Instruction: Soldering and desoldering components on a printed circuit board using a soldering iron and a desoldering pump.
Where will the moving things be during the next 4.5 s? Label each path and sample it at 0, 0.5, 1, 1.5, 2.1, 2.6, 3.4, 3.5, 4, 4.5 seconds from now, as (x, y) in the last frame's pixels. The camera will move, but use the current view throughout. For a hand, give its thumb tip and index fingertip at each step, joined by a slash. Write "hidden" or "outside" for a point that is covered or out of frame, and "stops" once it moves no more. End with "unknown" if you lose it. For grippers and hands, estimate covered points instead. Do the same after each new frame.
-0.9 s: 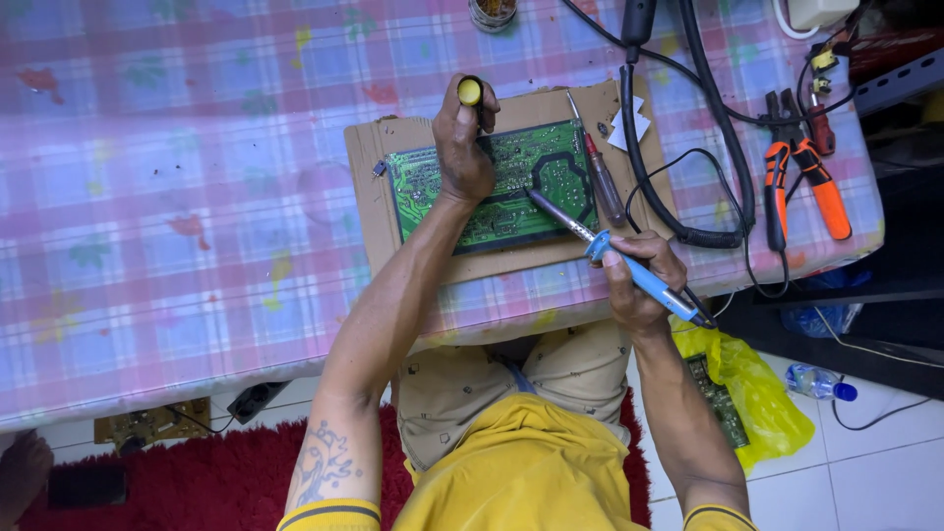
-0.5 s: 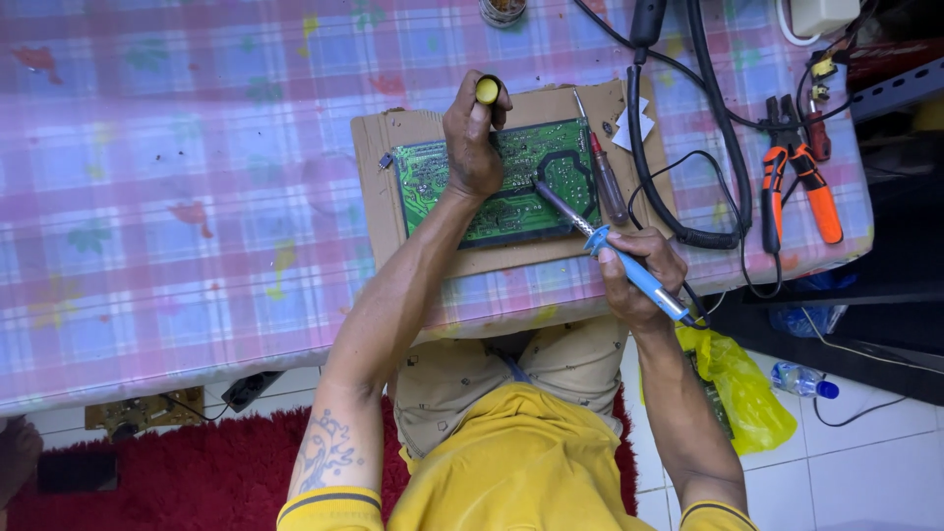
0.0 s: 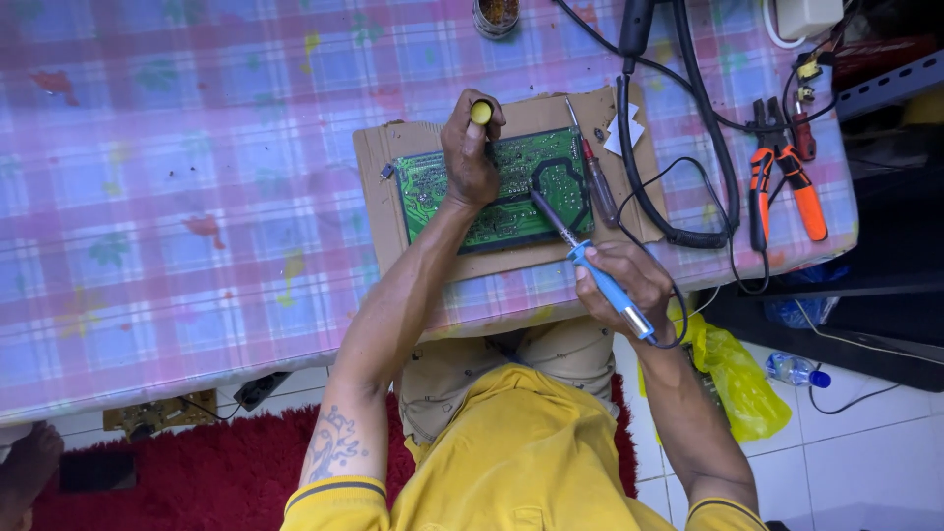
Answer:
blue-handled soldering iron: (593, 270) (590, 269) (602, 233) (599, 213) (601, 208) (601, 210) (601, 218) stops
black and yellow desoldering pump: (484, 128) (489, 132) (492, 126) (485, 128) (486, 128) (470, 129) (464, 105) (470, 99) (513, 97) (518, 103)
left hand: (477, 121)/(502, 124) (481, 123)/(503, 125) (478, 119)/(507, 119) (475, 120)/(502, 123) (472, 118)/(499, 120) (460, 122)/(486, 111) (448, 93)/(486, 133) (462, 85)/(493, 119) (510, 92)/(531, 91) (515, 96)/(536, 96)
right hand: (582, 270)/(590, 258) (578, 269)/(585, 255) (585, 234)/(589, 218) (583, 217)/(587, 202) (585, 211)/(593, 189) (583, 210)/(590, 190) (586, 220)/(592, 196) stops

